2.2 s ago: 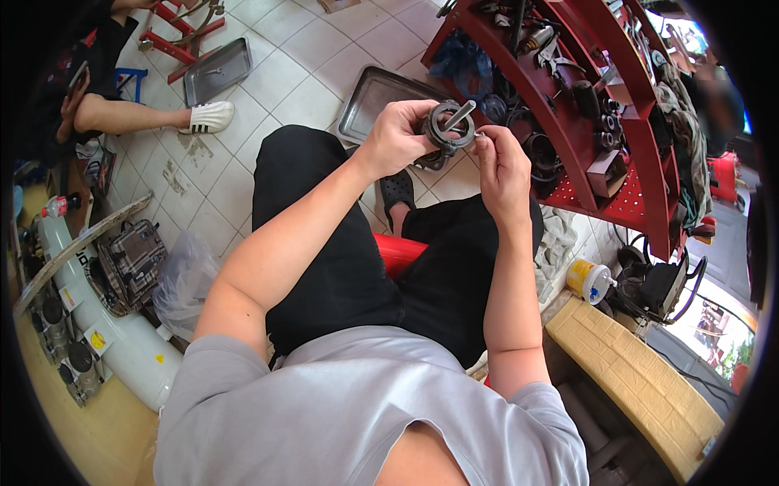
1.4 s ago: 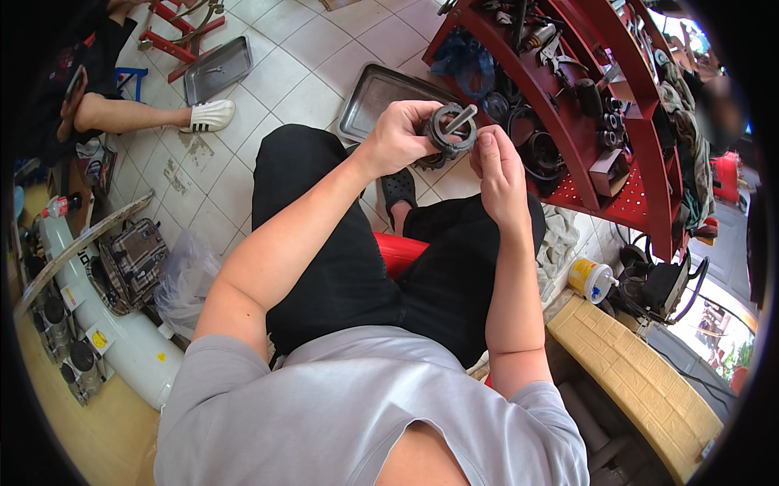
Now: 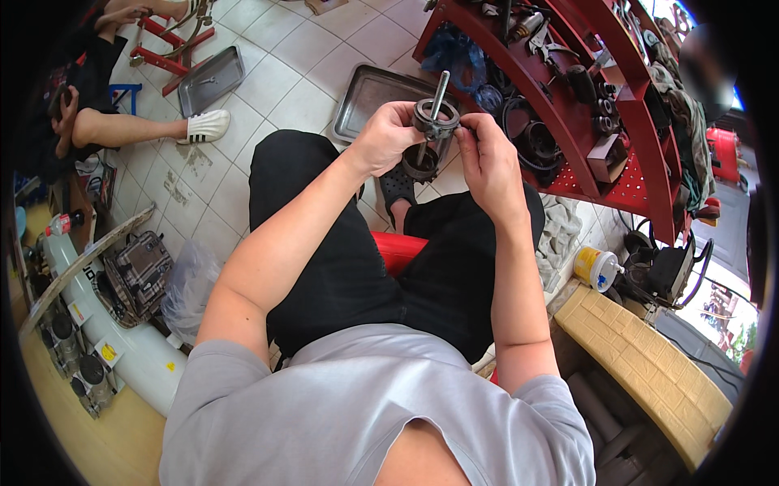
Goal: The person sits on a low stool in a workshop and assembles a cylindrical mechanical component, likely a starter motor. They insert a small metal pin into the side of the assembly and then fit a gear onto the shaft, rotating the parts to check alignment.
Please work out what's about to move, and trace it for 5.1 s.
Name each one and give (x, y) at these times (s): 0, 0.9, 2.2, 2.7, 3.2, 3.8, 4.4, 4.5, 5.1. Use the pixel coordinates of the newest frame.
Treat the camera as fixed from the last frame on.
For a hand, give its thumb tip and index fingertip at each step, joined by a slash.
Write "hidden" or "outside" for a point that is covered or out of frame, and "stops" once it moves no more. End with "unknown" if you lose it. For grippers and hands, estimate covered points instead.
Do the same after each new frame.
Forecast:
cylindrical metal assembly with central shaft: (430, 134) (438, 149) (453, 122) (454, 108) (434, 156) (454, 92) (467, 95) (471, 79) (457, 135)
left hand: (435, 133)/(446, 119) (453, 176)/(457, 129) (454, 144)/(470, 115) (447, 147)/(435, 109) (436, 114)/(441, 110) (397, 72)/(416, 71) (399, 78)/(461, 144) (399, 80)/(453, 137) (413, 80)/(422, 108)
right hand: (460, 132)/(465, 126) (467, 164)/(467, 159) (480, 116)/(489, 130) (488, 96)/(503, 105) (455, 152)/(471, 152) (493, 100)/(512, 106) (508, 75)/(519, 87) (513, 71)/(529, 86) (481, 149)/(504, 154)

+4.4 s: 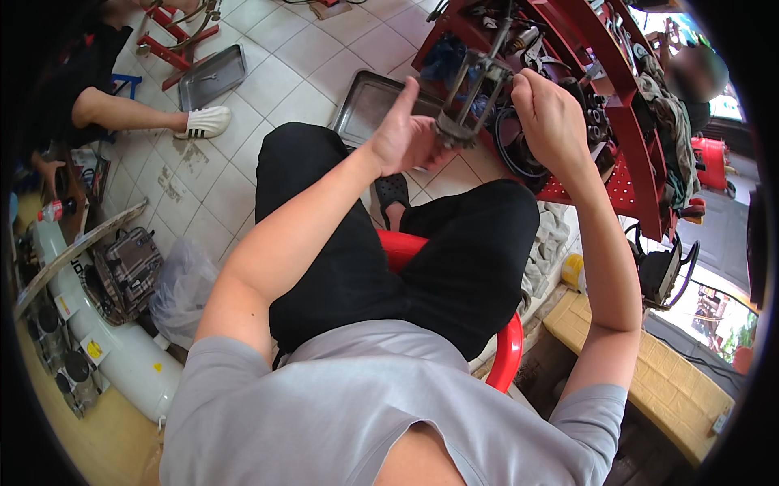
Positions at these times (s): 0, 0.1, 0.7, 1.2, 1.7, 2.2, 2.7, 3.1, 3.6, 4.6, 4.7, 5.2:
cylindrical metal assembly with central shaft: (475, 97) (479, 83) (463, 134) (477, 117) (448, 146) (474, 111) (477, 113) (456, 161) (489, 106) (497, 100) (474, 107) (454, 124)
left hand: (412, 78)/(466, 143) (414, 80)/(459, 136) (423, 82)/(430, 109) (429, 82)/(475, 109) (438, 96)/(457, 108) (449, 105)/(489, 139) (460, 150)/(457, 132) (460, 109)/(467, 154) (458, 117)/(487, 132) (474, 128)/(481, 114) (482, 153)/(460, 71) (475, 153)/(466, 126)
right hand: (513, 80)/(522, 91) (517, 77)/(530, 91) (486, 146)/(506, 151) (508, 94)/(523, 104) (473, 149)/(489, 150) (506, 82)/(515, 96) (519, 99)/(535, 109) (476, 157)/(490, 160) (521, 87)/(538, 101) (522, 91)/(532, 103) (506, 105)/(516, 112) (497, 124)/(485, 131)

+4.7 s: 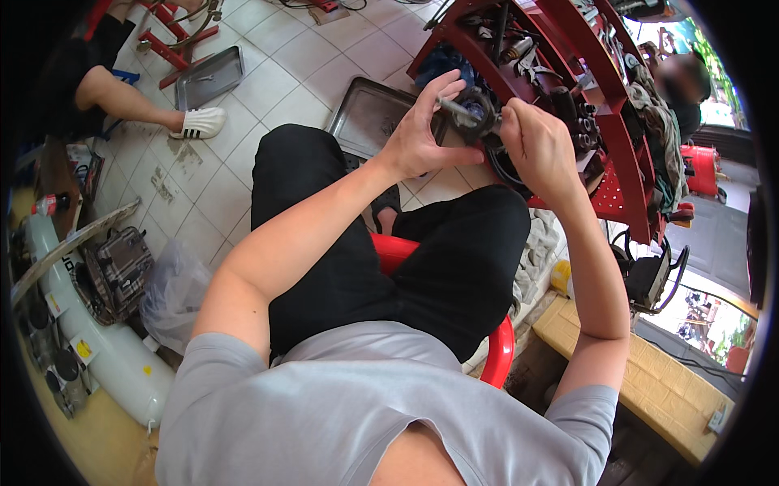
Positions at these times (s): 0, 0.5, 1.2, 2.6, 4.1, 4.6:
cylindrical metal assembly with central shaft: (472, 114) (452, 130) (441, 127) (436, 148) stops
small metal pin bolt: hidden (483, 135) (466, 133) (474, 135) hidden hidden
left hand: (478, 158)/(459, 79) (472, 158)/(463, 132) (459, 149)/(454, 128) (452, 139)/(461, 145) (466, 145)/(463, 144) (462, 148)/(462, 143)
right hand: (503, 113)/(512, 119) (493, 131)/(481, 138) (480, 129)/(466, 142) (466, 138)/(475, 130) (476, 137)/(467, 145) (473, 140)/(466, 153)

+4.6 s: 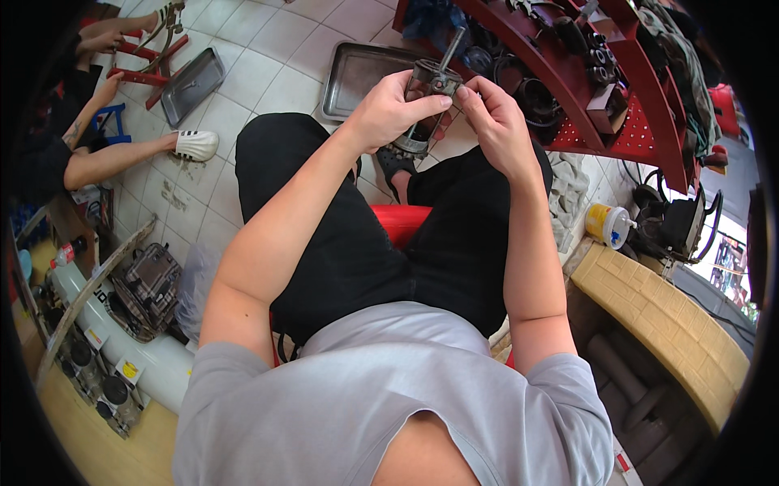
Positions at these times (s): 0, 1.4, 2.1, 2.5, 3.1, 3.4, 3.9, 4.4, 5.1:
cylindrical metal assembly with central shaft: (426, 107) (418, 102) (417, 101) (419, 101) (436, 94) (430, 93) (416, 87) stops
left hand: (449, 100)/(451, 94) (441, 94)/(442, 87) (441, 95)/(441, 90) (441, 99)/(442, 90) (432, 115)/(436, 88) (428, 110)/(435, 85) (430, 91)/(432, 79) (424, 92)/(430, 80) (418, 92)/(428, 80)
right hand: (461, 88)/(457, 104) (456, 87)/(448, 108) (446, 99)/(441, 112) (457, 87)/(448, 91) (477, 88)/(472, 83) (477, 80)/(467, 78) (465, 93)/(469, 80) (467, 85)/(462, 78) (461, 86)/(459, 81)

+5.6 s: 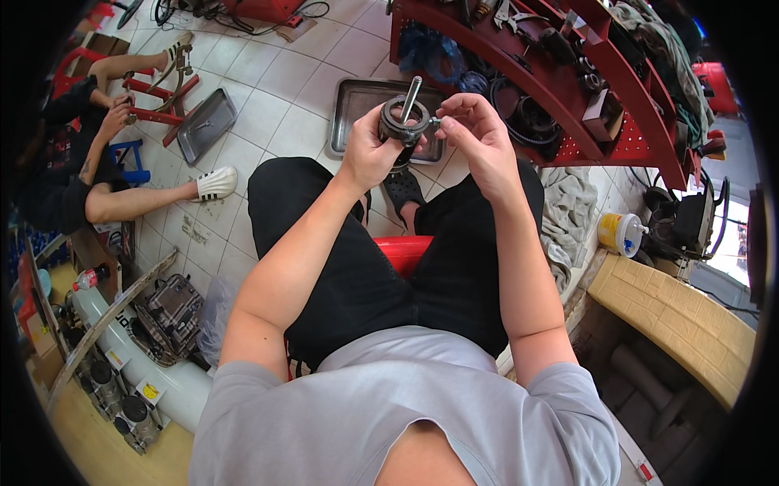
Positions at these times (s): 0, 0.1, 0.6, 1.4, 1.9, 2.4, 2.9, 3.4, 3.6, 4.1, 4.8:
small metal pin bolt: (438, 122) (442, 121) (436, 118) (435, 122) (435, 121) (432, 117) (434, 116) (434, 113) (426, 110) (429, 116) (430, 118)
right hand: (449, 109)/(446, 108) (444, 117)/(444, 116) (439, 116)/(437, 115) (440, 104)/(438, 130) (441, 108)/(435, 129) (437, 112)/(433, 122) (440, 109)/(434, 110) (442, 119)/(441, 110) (438, 119)/(438, 108) (437, 108)/(437, 119) (430, 114)/(431, 128)

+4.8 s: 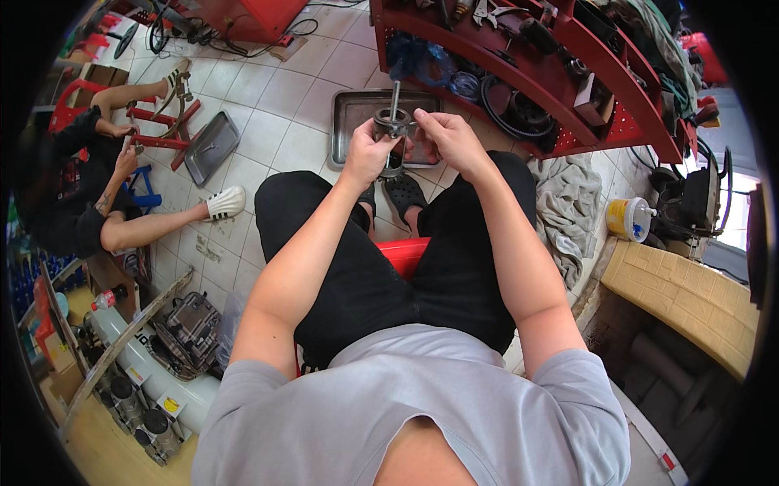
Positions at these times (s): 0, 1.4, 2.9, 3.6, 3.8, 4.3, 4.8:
cylindrical metal assembly with central shaft: (392, 137) (386, 138) (399, 131) (370, 125) (363, 110) (341, 95) (341, 95)
small metal pin bolt: (415, 123) (422, 112) (400, 106) (409, 100) (401, 104) hidden hidden
left hand: (400, 129)/(404, 126) (391, 126)/(395, 125) (403, 129)/(400, 132) (370, 105)/(377, 109) (359, 91)/(368, 96) (328, 79)/(340, 83) (331, 81)/(342, 85)
right hand: (415, 119)/(418, 132) (432, 109)/(432, 107) (407, 108)/(402, 109) (416, 101)/(411, 102) (407, 103)/(403, 105) (407, 124)/(404, 124) (405, 125)/(405, 125)

